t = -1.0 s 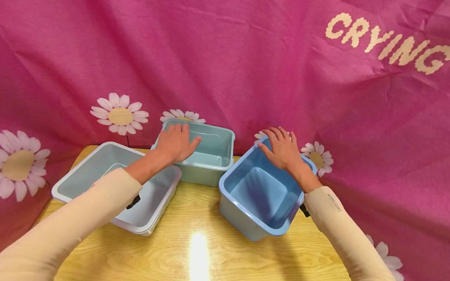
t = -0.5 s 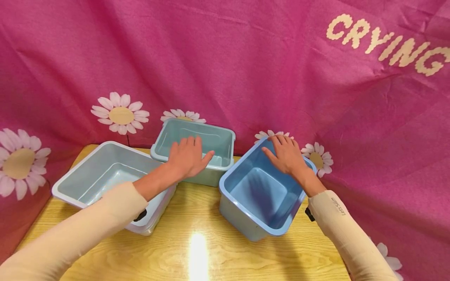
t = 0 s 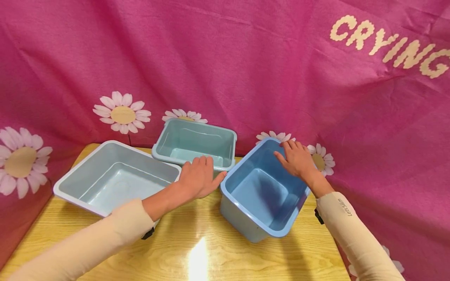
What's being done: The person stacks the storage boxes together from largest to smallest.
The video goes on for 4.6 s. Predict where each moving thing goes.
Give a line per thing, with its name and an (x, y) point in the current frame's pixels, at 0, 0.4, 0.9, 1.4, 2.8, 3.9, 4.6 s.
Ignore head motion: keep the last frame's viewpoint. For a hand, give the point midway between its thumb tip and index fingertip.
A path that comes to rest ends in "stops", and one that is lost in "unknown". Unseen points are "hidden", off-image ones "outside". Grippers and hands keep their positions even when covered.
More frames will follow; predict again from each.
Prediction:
left hand: (219, 172) (222, 181) (223, 186) (225, 189) (229, 198) (227, 190) (227, 189)
right hand: (278, 150) (285, 153) (293, 156) (297, 158) (301, 164) (305, 166) (307, 168)

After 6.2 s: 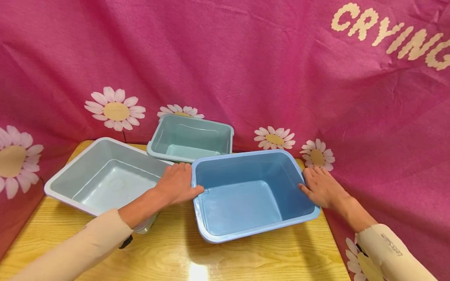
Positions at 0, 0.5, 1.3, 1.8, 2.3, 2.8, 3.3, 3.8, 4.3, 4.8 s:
large blue plastic storage box: (253, 196) (244, 199) (230, 209) (229, 213) (229, 212) (228, 210) (228, 210) stops
left hand: (199, 180) (189, 182) (175, 187) (176, 190) (177, 189) (178, 186) (178, 186) (179, 187) (161, 178) (138, 169)
right hand: (302, 181) (297, 186) (288, 202) (287, 208) (287, 208) (286, 207) (286, 206) (286, 205) (284, 199) (256, 199)

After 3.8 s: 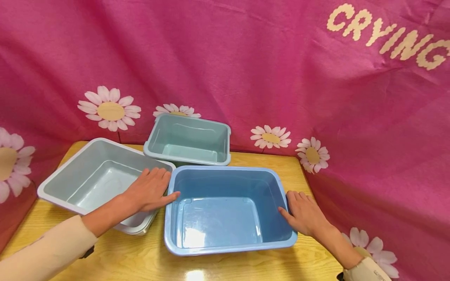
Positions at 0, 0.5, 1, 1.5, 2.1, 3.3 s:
left hand: (177, 187) (159, 178) (135, 170) (111, 165) (93, 158) (76, 168)
right hand: (283, 203) (282, 197) (255, 197) (226, 199) (189, 203) (160, 207)

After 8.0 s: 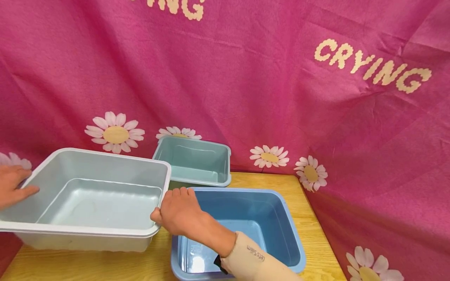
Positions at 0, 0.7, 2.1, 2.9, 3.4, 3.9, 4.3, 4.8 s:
pale grey plastic storage box: (91, 197) (99, 185) (132, 163) (172, 156) (189, 161) (209, 169) (223, 176) (234, 186)
right hand: (173, 207) (185, 197) (215, 175) (244, 169) (256, 169) (273, 176) (287, 184) (297, 190)

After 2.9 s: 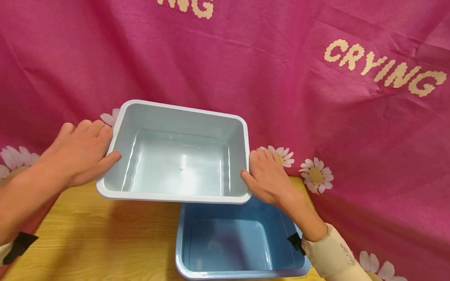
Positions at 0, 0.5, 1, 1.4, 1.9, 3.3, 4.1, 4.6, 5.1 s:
pale grey plastic storage box: (179, 155) (196, 160) (215, 168) (229, 175) (240, 186) (248, 207) (248, 215) (248, 218) (248, 221)
left hand: (121, 145) (138, 153) (156, 160) (169, 169) (179, 177) (190, 195) (193, 202) (196, 205) (197, 210)
right hand: (249, 169) (262, 170) (279, 177) (293, 185) (304, 192) (308, 211) (302, 219) (302, 222) (300, 225)

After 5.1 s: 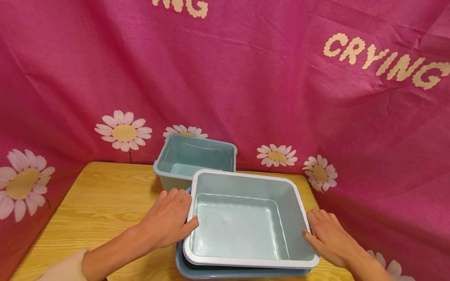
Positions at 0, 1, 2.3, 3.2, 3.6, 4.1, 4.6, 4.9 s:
pale grey plastic storage box: (248, 221) (246, 225) (244, 228) stops
left hand: (196, 210) (195, 215) (196, 219) (196, 222) (196, 222) (196, 221) (196, 222) (196, 218)
right hand: (302, 224) (298, 227) (295, 230) (295, 231) (295, 231) (295, 231) (292, 231) (292, 227)

